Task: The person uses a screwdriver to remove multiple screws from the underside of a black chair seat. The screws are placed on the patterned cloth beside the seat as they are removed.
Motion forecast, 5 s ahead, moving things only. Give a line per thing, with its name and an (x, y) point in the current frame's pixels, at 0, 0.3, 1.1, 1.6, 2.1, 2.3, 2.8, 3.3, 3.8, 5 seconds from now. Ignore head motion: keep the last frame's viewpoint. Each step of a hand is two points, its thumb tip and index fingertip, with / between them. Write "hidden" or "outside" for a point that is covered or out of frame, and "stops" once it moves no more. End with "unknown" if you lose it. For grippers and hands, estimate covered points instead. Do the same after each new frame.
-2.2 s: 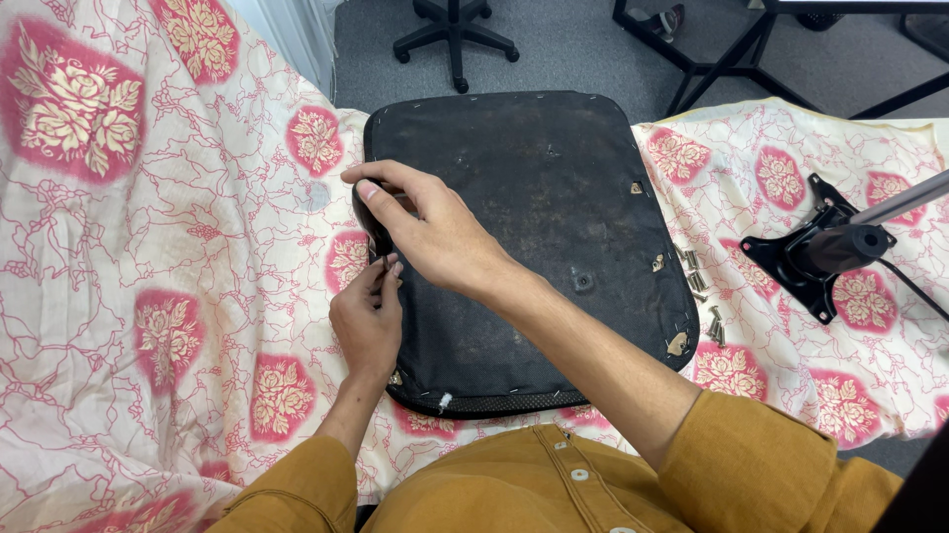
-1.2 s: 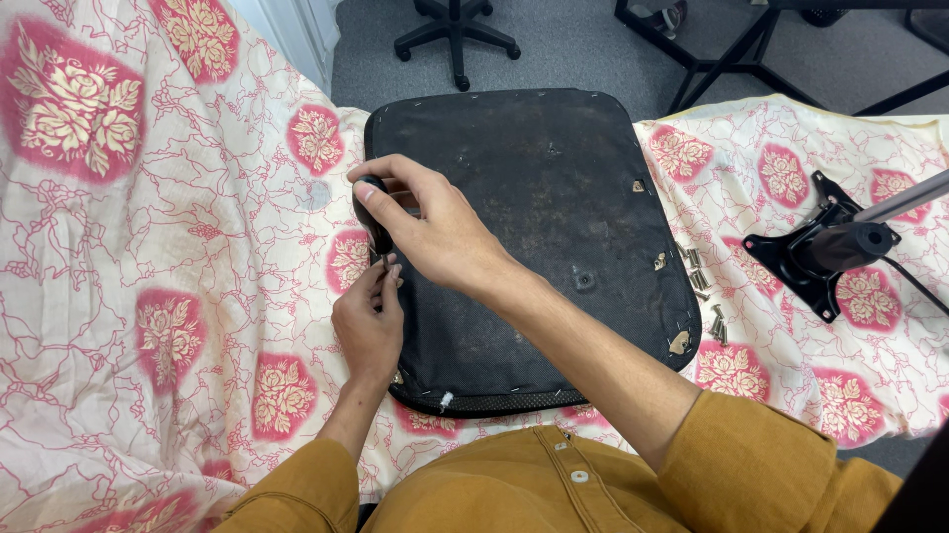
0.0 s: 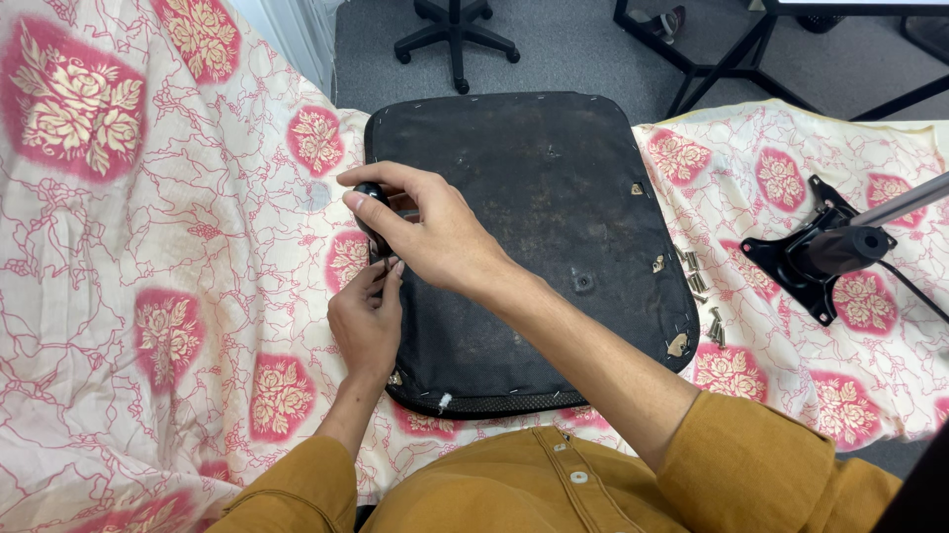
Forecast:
black-handled screwdriver: (380, 238) (378, 236) (377, 233) (377, 231) (378, 230) (382, 236) (393, 242) (416, 216) (446, 205) (588, 200)
metal screw: hidden hidden hidden hidden hidden hidden hidden (411, 285) hidden (549, 236)
left hand: (395, 270)/(391, 260) (390, 274)/(392, 255) (392, 274)/(394, 254) (394, 264)/(389, 253) (394, 264)/(391, 253) (398, 263)/(393, 255) (410, 280)/(409, 266) (410, 289)/(401, 269) (425, 269)/(409, 253) (554, 242)/(554, 221)
right hand: (351, 204)/(345, 187) (353, 198)/(353, 183) (359, 187)/(347, 172) (356, 194)/(346, 175) (356, 188)/(346, 170) (351, 201)/(346, 183) (371, 209)/(365, 190) (404, 170)/(402, 154) (440, 136)/(435, 138) (560, 220)/(570, 211)

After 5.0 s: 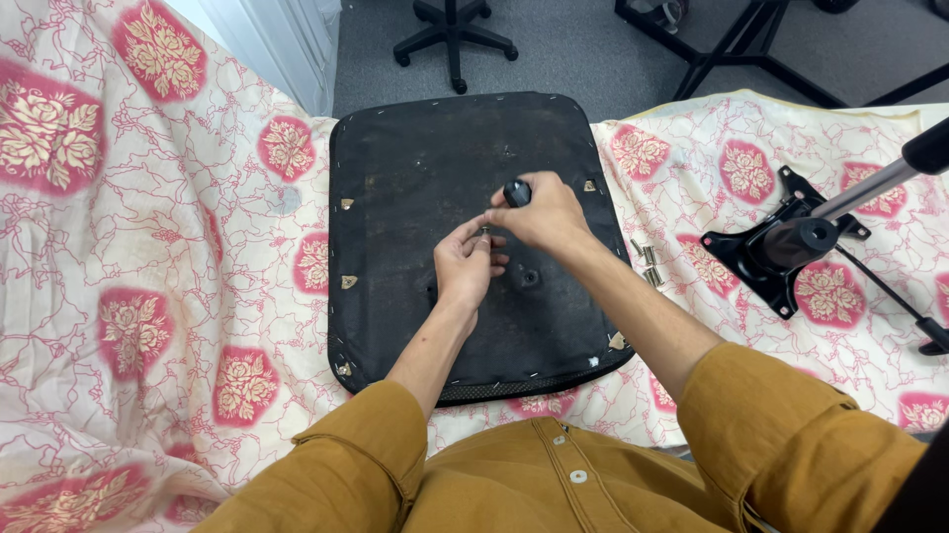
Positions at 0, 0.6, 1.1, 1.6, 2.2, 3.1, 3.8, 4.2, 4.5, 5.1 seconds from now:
black-handled screwdriver: (516, 197) (569, 214) (642, 218) (670, 242) (542, 229) (419, 258) (340, 313) (326, 327) (321, 331) (306, 330)
metal screw: (485, 232) (543, 238) (592, 245) (635, 251) hidden hidden hidden hidden hidden hidden
left hand: (486, 238)/(491, 217) (543, 244)/(524, 204) (566, 273)/(553, 258) (551, 281)/(544, 272) (469, 293)/(434, 269) (339, 358)/(325, 335) (347, 365)/(337, 351) (345, 366)/(337, 356) stops
right hand: (488, 216)/(501, 208) (542, 231)/(550, 234) (615, 236)/(621, 232) (638, 249)/(645, 245) (560, 151)/(544, 183) (399, 237)/(434, 239) (314, 328)/(329, 322) (300, 351)/(326, 331) (301, 354)/(315, 323) (305, 348)/(295, 325)

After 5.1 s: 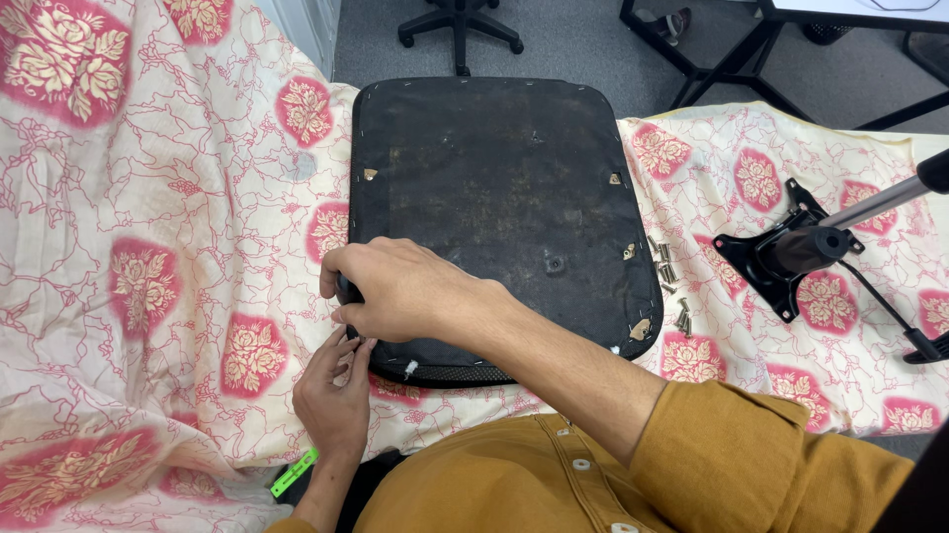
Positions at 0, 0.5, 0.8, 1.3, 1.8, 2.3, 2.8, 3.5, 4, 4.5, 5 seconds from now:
black-handled screwdriver: (350, 299) (318, 301) (287, 310) hidden hidden hidden hidden hidden hidden (297, 284) (310, 333)
left hand: (368, 343)/(355, 338) (360, 348)/(353, 341) (362, 358)/(350, 351) (360, 358)/(345, 352) (357, 361)/(345, 343) (359, 355)/(349, 349) (363, 353)/(354, 335) (361, 357)/(354, 344) (358, 351)/(353, 343) (354, 339)/(352, 324) (359, 338)/(356, 325)
right hand: (349, 318)/(337, 294) (274, 311)/(315, 301) (243, 331)/(300, 320) (264, 304)/(334, 322) (328, 348)/(337, 319) (296, 351)/(338, 327) (286, 309)/(348, 317) (335, 341)/(339, 317) (327, 329)/(338, 319) (271, 310)/(305, 300) (267, 336)/(270, 320)

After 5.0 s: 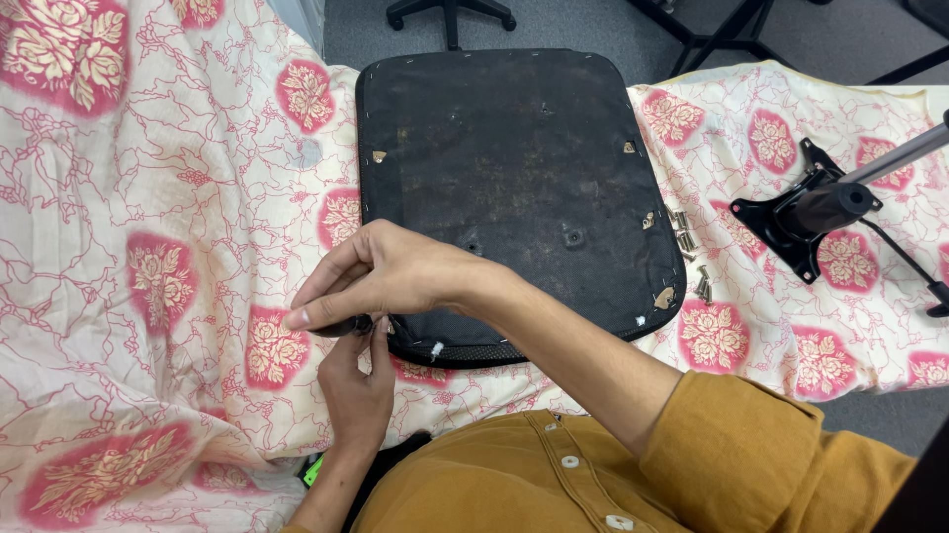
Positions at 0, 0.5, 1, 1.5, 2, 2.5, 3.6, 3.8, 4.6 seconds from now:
black-handled screwdriver: (344, 323) (344, 297) (346, 319) (344, 311) (344, 314) (353, 317) (352, 296) (363, 301) (348, 313)
right hand: (303, 328)/(301, 312) (298, 262)/(304, 268) (304, 310)/(289, 308) (308, 300)/(324, 297) (294, 294)/(321, 300) (314, 306)/(308, 297) (314, 267)/(327, 289) (318, 274)/(335, 293) (303, 285)/(291, 310)

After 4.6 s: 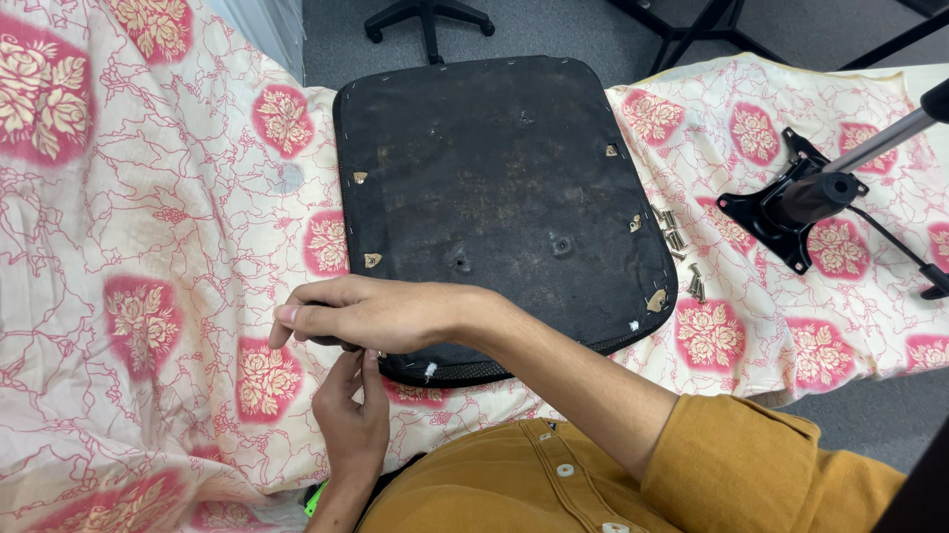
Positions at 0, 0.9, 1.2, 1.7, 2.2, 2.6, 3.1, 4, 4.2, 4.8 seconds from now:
black-handled screwdriver: (334, 339) (344, 326) (332, 311) (330, 303) (326, 332) (329, 333) (328, 338) (340, 333) (342, 329) (339, 336)
right hand: (285, 316)/(276, 340) (314, 315)/(311, 317) (313, 320)/(314, 315) (295, 325)/(303, 309) (308, 357)/(290, 350) (309, 355)/(285, 345) (309, 358)/(289, 352) (295, 315)/(307, 327) (298, 311)/(326, 317) (302, 318)/(309, 316)

